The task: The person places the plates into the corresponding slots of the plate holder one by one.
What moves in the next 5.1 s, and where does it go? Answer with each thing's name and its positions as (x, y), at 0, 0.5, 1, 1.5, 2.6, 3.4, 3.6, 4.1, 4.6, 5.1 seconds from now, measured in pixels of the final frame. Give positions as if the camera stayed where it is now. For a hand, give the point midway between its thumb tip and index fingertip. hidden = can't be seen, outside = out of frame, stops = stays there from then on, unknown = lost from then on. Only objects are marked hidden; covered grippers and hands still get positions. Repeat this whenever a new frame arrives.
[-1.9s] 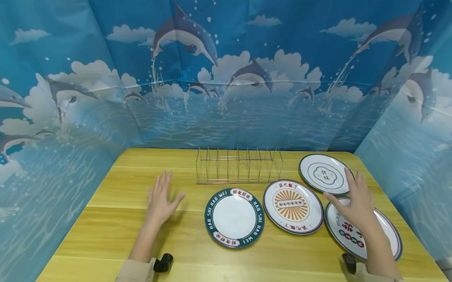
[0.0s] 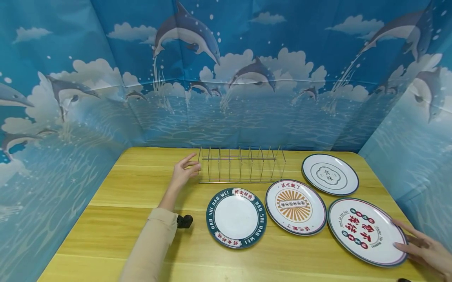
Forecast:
white plate with red characters and colored circles: hidden (369, 233) (381, 216) (337, 173) (232, 138) (216, 149) (216, 152) stops

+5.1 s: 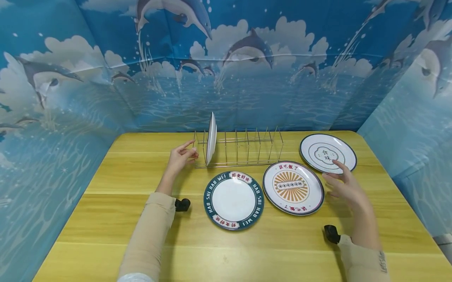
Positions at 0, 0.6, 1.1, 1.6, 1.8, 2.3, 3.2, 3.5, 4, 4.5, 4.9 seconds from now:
orange sunburst plate: (293, 188) (293, 187) (300, 184) (292, 143) (270, 132) (233, 125) (223, 138) stops
right hand: (335, 165) (319, 183) (329, 179) (323, 142) (296, 130) (245, 124) (224, 140) (226, 138) (305, 114) (371, 140) (364, 156)

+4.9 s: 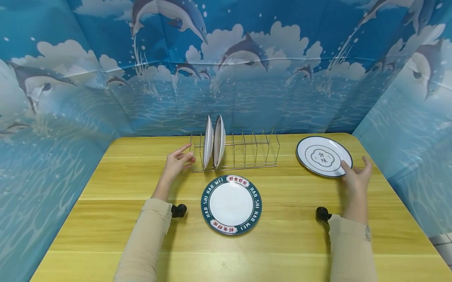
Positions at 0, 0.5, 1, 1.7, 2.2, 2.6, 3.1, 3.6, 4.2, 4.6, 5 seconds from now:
white plate with black floral emblem: (324, 157) (325, 156) (325, 156) (319, 123) (267, 121) (243, 126) (232, 135) (230, 140) stops
right hand: (360, 158) (346, 166) (349, 161) (345, 128) (290, 121) (259, 126) (240, 135) (236, 143) (259, 141) (263, 170) (257, 187)

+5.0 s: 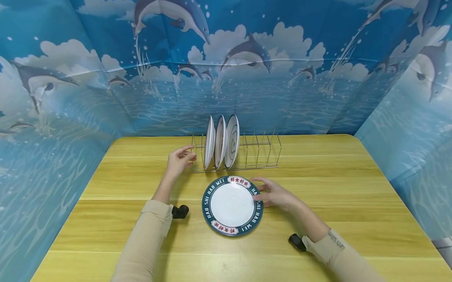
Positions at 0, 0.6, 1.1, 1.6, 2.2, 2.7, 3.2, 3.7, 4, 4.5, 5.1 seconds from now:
plate with wide teal lettered rim: (232, 205) (233, 205) (238, 204) (268, 176) (269, 129) (254, 128) (246, 133) (243, 140) stops
right hand: (258, 188) (256, 197) (262, 191) (293, 166) (290, 129) (266, 131) (253, 139) (248, 146) (247, 148) (270, 138) (283, 141)

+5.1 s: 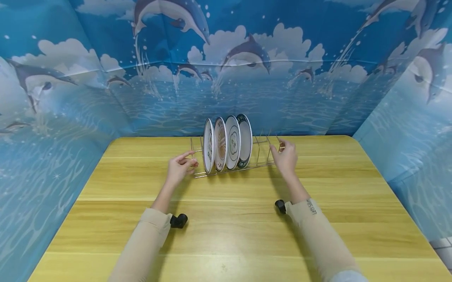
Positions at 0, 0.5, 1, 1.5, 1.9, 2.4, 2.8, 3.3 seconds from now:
white plate with red characters and colored circles: (208, 146) (220, 163) (221, 165) (221, 165) (221, 165) (222, 166) (230, 171) (242, 172)
orange sunburst plate: (220, 144) (232, 155) (233, 156) (233, 156) (233, 156) (234, 157) (236, 156) (242, 154)
white plate with black floral emblem: (232, 143) (241, 147) (242, 148) (242, 148) (242, 148) (242, 148) (240, 146) (241, 143)
metal wire plate rack: (237, 155) (239, 165) stops
left hand: (203, 156) (223, 182) (221, 179) (205, 164) (210, 163) (211, 167) (220, 179) (236, 186)
right hand: (282, 142) (278, 133) (282, 131) (266, 149) (229, 178) (224, 181) (238, 189) (256, 188)

